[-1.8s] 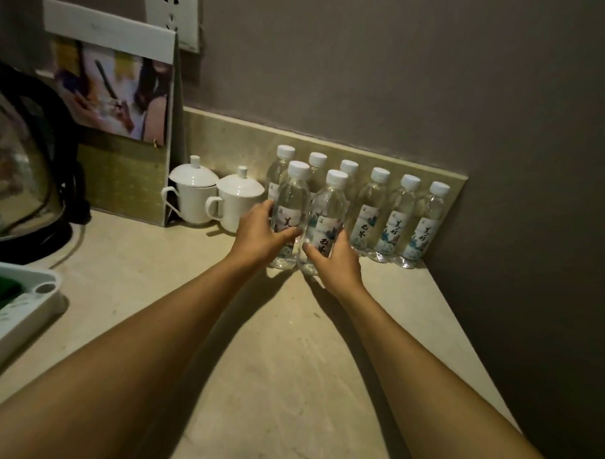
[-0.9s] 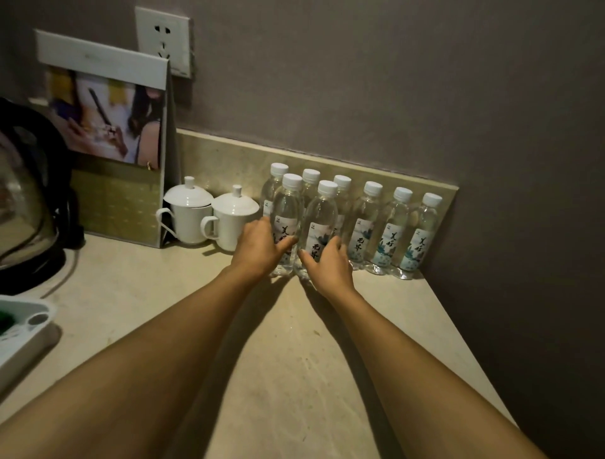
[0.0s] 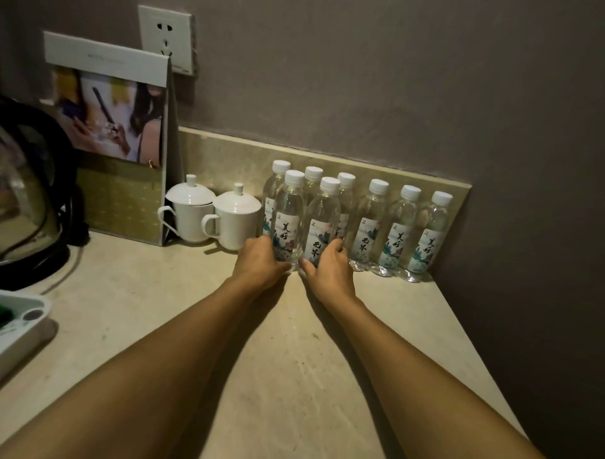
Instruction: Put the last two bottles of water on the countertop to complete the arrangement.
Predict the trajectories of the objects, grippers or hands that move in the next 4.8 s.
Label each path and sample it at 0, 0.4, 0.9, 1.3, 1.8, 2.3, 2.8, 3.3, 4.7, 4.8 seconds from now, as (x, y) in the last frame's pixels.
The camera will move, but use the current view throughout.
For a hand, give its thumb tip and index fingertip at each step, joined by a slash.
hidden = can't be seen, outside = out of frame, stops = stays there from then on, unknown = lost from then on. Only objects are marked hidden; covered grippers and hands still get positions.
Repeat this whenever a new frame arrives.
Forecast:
left hand: (293, 264)/(280, 245) (292, 264)/(279, 246) (292, 264)/(279, 244) (292, 264)/(279, 245) (292, 254)/(279, 246) (349, 240)/(334, 265) outside outside outside outside
right hand: (303, 257)/(333, 239) (304, 256)/(334, 238) (304, 258)/(333, 239) (303, 257)/(334, 238) (302, 258)/(337, 241) (391, 259)/(391, 265) outside outside outside outside

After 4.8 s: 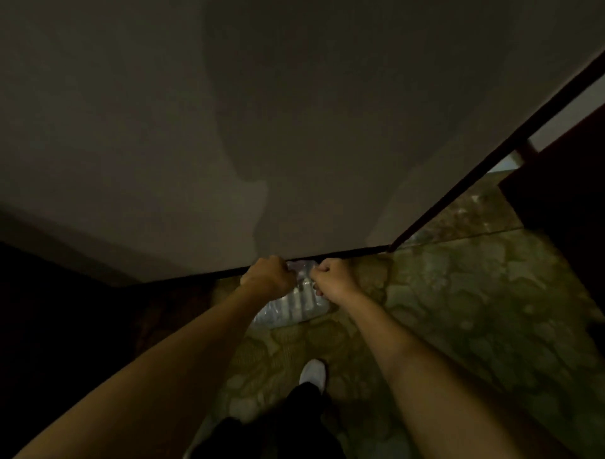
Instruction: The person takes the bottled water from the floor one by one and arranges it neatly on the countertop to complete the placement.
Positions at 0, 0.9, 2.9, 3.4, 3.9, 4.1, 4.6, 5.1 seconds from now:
clear water bottle with white cap: hidden hidden hidden hidden hidden (296, 291) (294, 276) (296, 273)
clear water bottle with white cap: hidden hidden hidden hidden (303, 286) (304, 283) (310, 267) (320, 257)
left hand: (294, 269)/(287, 281) (288, 292)/(292, 296) unknown
right hand: (312, 273)/(314, 280) (298, 288)/(296, 288) unknown

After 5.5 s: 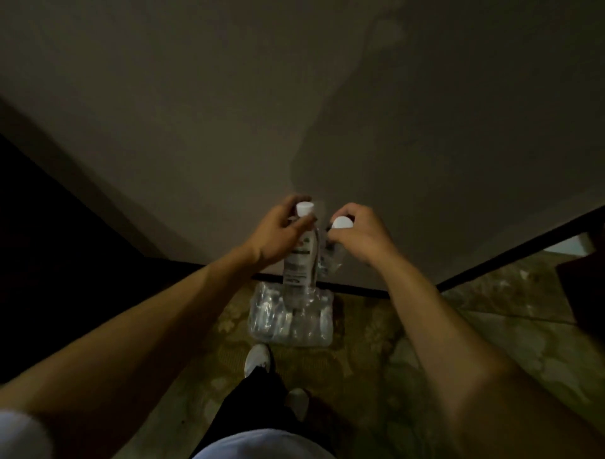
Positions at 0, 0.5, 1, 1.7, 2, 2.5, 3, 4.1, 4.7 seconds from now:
clear water bottle with white cap: (301, 251) (294, 191) (213, 95) outside hidden hidden hidden hidden hidden
clear water bottle with white cap: (334, 247) (342, 201) (282, 107) outside hidden hidden hidden hidden hidden
left hand: (312, 212)/(312, 198) (346, 126)/(319, 115) outside/(237, 5) unknown
right hand: (328, 235)/(329, 222) (332, 156)/(340, 134) (255, 29)/outside unknown

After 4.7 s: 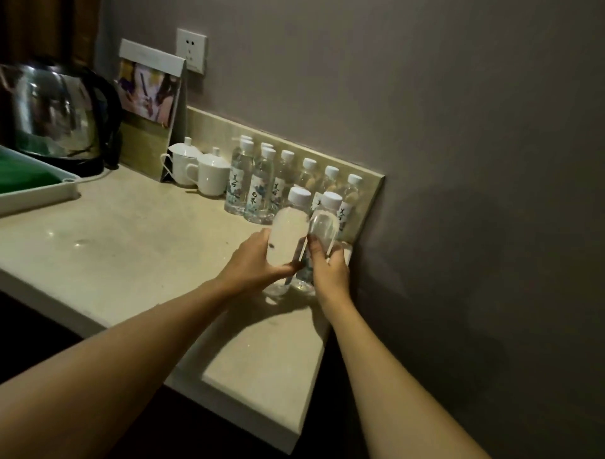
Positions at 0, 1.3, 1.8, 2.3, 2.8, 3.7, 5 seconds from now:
clear water bottle with white cap: (287, 243) (276, 220) (276, 204) (274, 200) (278, 200) (284, 195) (286, 194)
clear water bottle with white cap: (318, 242) (306, 226) (301, 210) (301, 208) (301, 207) (306, 202) (307, 200)
left hand: (305, 263)/(283, 236) (268, 256)/(278, 237) (264, 235)/(271, 222) (266, 233)/(270, 216) (274, 221)/(257, 226) (280, 214)/(267, 219) (281, 214)/(268, 222)
right hand: (310, 231)/(316, 242) (283, 254)/(305, 248) (279, 232)/(298, 230) (277, 231)/(298, 229) (282, 225)/(307, 223) (290, 217)/(314, 216) (291, 217)/(313, 217)

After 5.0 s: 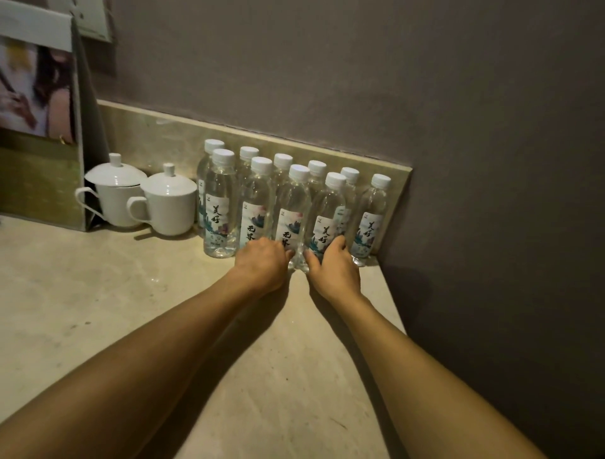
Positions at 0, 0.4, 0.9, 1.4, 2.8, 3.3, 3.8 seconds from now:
left hand: (293, 246)/(274, 259) (293, 247)/(276, 257) (325, 248)/(309, 267) (559, 304)/(530, 298) outside outside outside
right hand: (307, 248)/(333, 240) (305, 250)/(332, 243) (344, 256)/(356, 250) (597, 305)/(580, 311) outside outside outside

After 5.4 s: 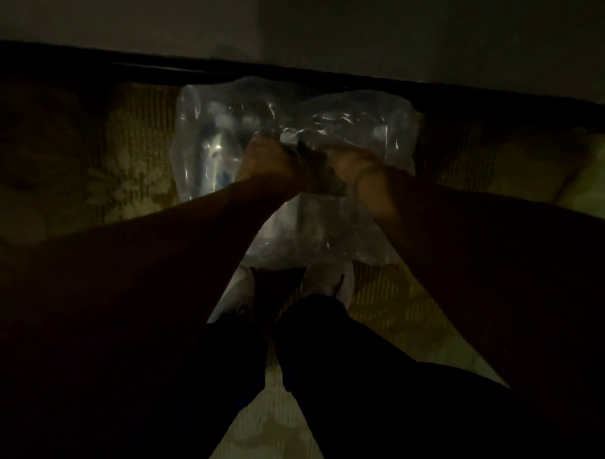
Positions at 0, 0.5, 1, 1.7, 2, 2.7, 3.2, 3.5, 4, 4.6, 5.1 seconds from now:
clear water bottle with bluish cap: hidden hidden (298, 203) (262, 204) (273, 190) hidden hidden hidden hidden hidden hidden
clear water bottle with white cap: hidden hidden (315, 173) (313, 166) (349, 151) hidden hidden hidden hidden hidden hidden

